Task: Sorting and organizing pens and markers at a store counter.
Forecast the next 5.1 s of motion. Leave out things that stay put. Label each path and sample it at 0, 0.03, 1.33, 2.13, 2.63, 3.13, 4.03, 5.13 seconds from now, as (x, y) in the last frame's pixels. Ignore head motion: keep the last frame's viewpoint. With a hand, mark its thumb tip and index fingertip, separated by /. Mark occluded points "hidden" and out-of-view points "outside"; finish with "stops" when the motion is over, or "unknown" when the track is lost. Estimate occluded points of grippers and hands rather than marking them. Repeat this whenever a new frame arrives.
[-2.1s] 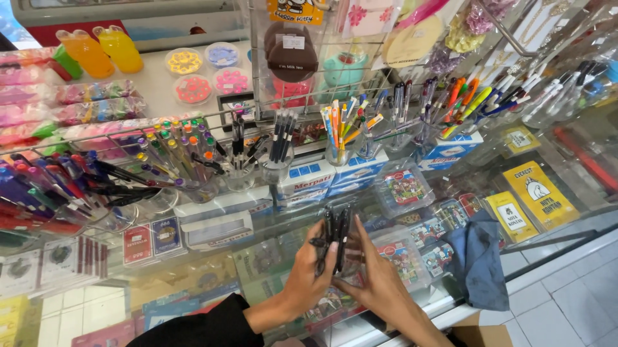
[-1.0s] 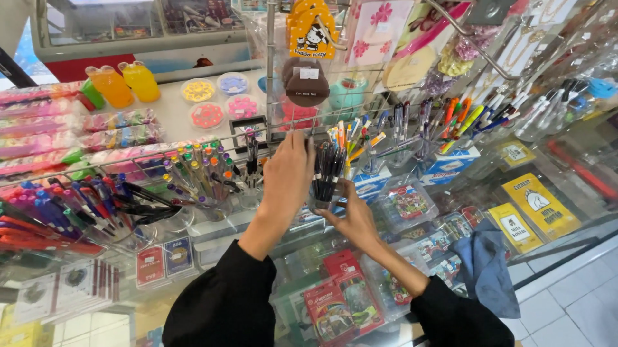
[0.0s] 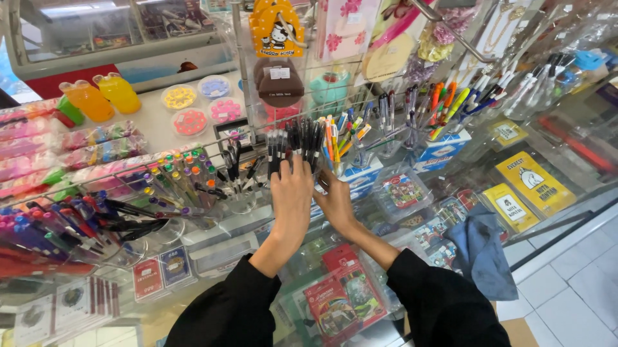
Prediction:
clear cup of black pens: (309, 152) (309, 152) hidden (282, 178) hidden hidden hidden hidden
clear cup of grey-capped black pens: (277, 160) (278, 160) hidden (250, 188) hidden hidden hidden hidden
left hand: (299, 183)/(299, 169) (304, 182)/(304, 170) (387, 257)/(379, 252) (355, 325)/(362, 300) outside outside outside outside
right hand: (309, 187)/(317, 165) (311, 187)/(317, 164) outside outside outside outside outside outside

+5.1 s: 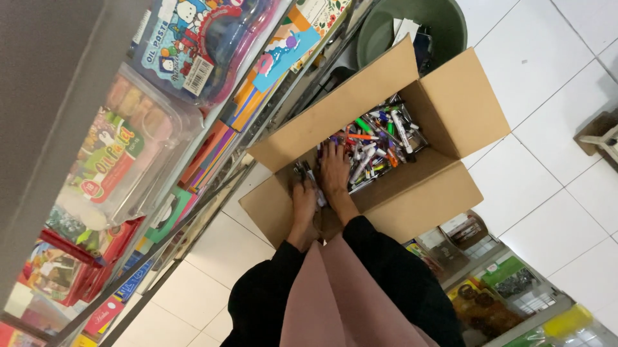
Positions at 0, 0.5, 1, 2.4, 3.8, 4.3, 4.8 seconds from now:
bunch of clear and black pens: (307, 179) (309, 183) (310, 183) (312, 185) (294, 201) (288, 195) (287, 192)
left hand: (308, 178)/(314, 182) (306, 176)/(311, 175) (307, 171)/(321, 178) (311, 189)/(315, 193) (307, 199)/(306, 214) (297, 190)/(298, 193) (300, 189)/(299, 190)
right hand: (322, 159)/(330, 144) (343, 164)/(348, 161) (354, 175)/(354, 163) (322, 207)/(316, 192) (342, 149)/(341, 148) (338, 151)/(337, 147) (336, 145)/(335, 144)

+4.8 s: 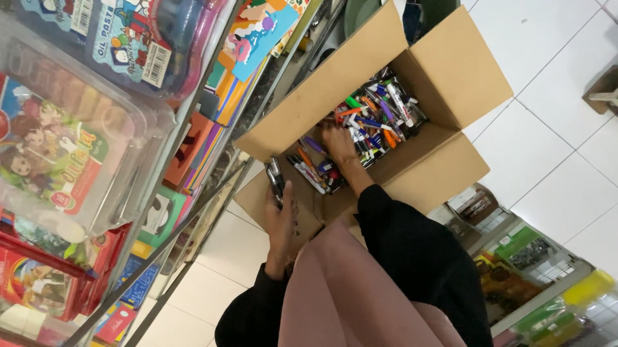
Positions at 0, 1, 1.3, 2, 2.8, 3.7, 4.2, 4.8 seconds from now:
bunch of clear and black pens: (278, 190) (299, 194) (303, 193) (297, 194) (309, 188) (282, 199) (293, 198) (335, 184)
left hand: (289, 184)/(291, 186) (311, 189)/(313, 194) (312, 187)/(315, 187) (307, 189)/(309, 188) (317, 189)/(319, 192) (286, 186)/(296, 188) (297, 183)/(305, 187) (351, 181)/(352, 184)
right hand: (331, 137)/(330, 137) (321, 153)/(346, 142) (318, 166)/(324, 156) (359, 161)/(383, 156) (353, 156)/(352, 154) (399, 118)/(405, 100) (337, 165)/(339, 149) (402, 146)/(370, 143)

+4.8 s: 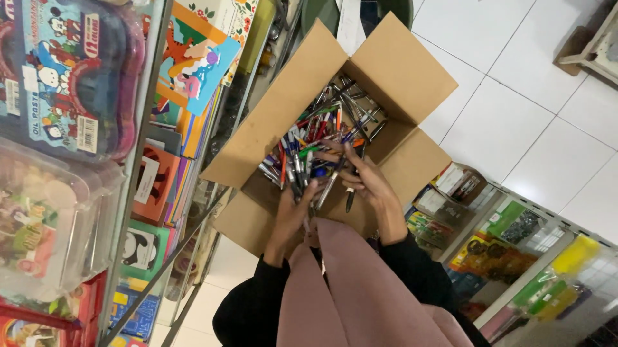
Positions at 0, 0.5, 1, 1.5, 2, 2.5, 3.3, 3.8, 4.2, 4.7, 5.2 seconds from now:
bunch of clear and black pens: (299, 188) (306, 186) (273, 189) (269, 189) (281, 189) (293, 184) (267, 195) (263, 205) (259, 204) (262, 199) (258, 204)
black pen: (351, 188) (350, 175) (347, 177) (345, 179) hidden hidden (325, 127) (322, 189) (328, 194) (334, 199) (342, 195)
left hand: (313, 183)/(317, 186) (324, 180)/(318, 171) (282, 184)/(284, 181) (275, 182)/(279, 185) (293, 183)/(293, 185) (304, 182)/(306, 179) (279, 187)/(279, 184) (272, 187)/(272, 199) (270, 188)/(267, 197) (274, 184)/(271, 195) (270, 189)/(266, 197)
right hand: (350, 141)/(324, 143) (326, 158)/(319, 152) (338, 116)/(355, 97) (311, 190)/(325, 178) (329, 120)/(337, 108) (308, 162)/(316, 159) (304, 134)/(306, 137) (306, 189)/(307, 184) (328, 155)/(319, 146) (316, 202)/(314, 196) (321, 193)/(309, 185)

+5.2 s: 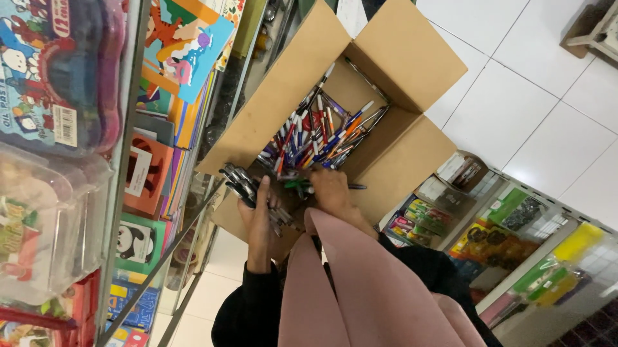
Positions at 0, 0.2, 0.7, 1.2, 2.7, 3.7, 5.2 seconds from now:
bunch of clear and black pens: (254, 196) (254, 198) (256, 200) (253, 203) (245, 213) (248, 233) (211, 273)
black pen: (340, 187) (371, 158) hidden hidden (364, 114) (345, 87) (260, 162)
left hand: (266, 180)/(262, 188) (267, 182)/(263, 189) (268, 185)/(266, 190) (265, 186)/(260, 195) (251, 196)/(251, 202) (249, 213)/(253, 221) (210, 262)/(226, 249)
right hand: (319, 185)/(306, 177) (346, 149)/(337, 129) (273, 145)/(311, 118) (337, 132)/(346, 134) (323, 117)/(324, 100) (315, 106)/(317, 93) (246, 197)/(248, 187)

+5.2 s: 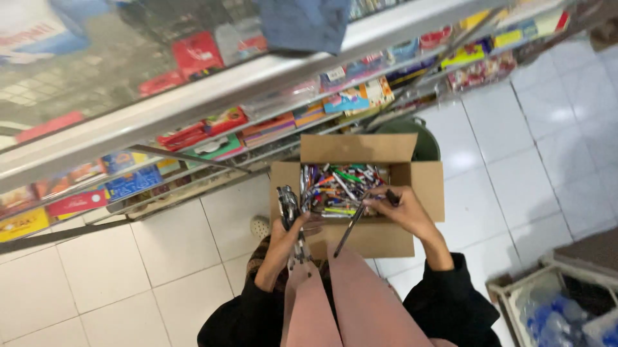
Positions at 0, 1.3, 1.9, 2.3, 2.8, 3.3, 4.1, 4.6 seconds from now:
bunch of clear and black pens: (293, 220) (59, 293) (19, 268) outside outside outside outside outside
black pen: (391, 198) (138, 240) (78, 231) hidden outside outside outside outside
slim black pen: (351, 226) (98, 289) (35, 283) hidden outside hidden hidden hidden
left hand: (305, 214)/(310, 215) (54, 278)/(105, 254) (18, 260)/(56, 240) outside outside outside outside outside
right hand: (366, 205)/(364, 200) (93, 242)/(105, 225) (28, 238)/(50, 215) unknown

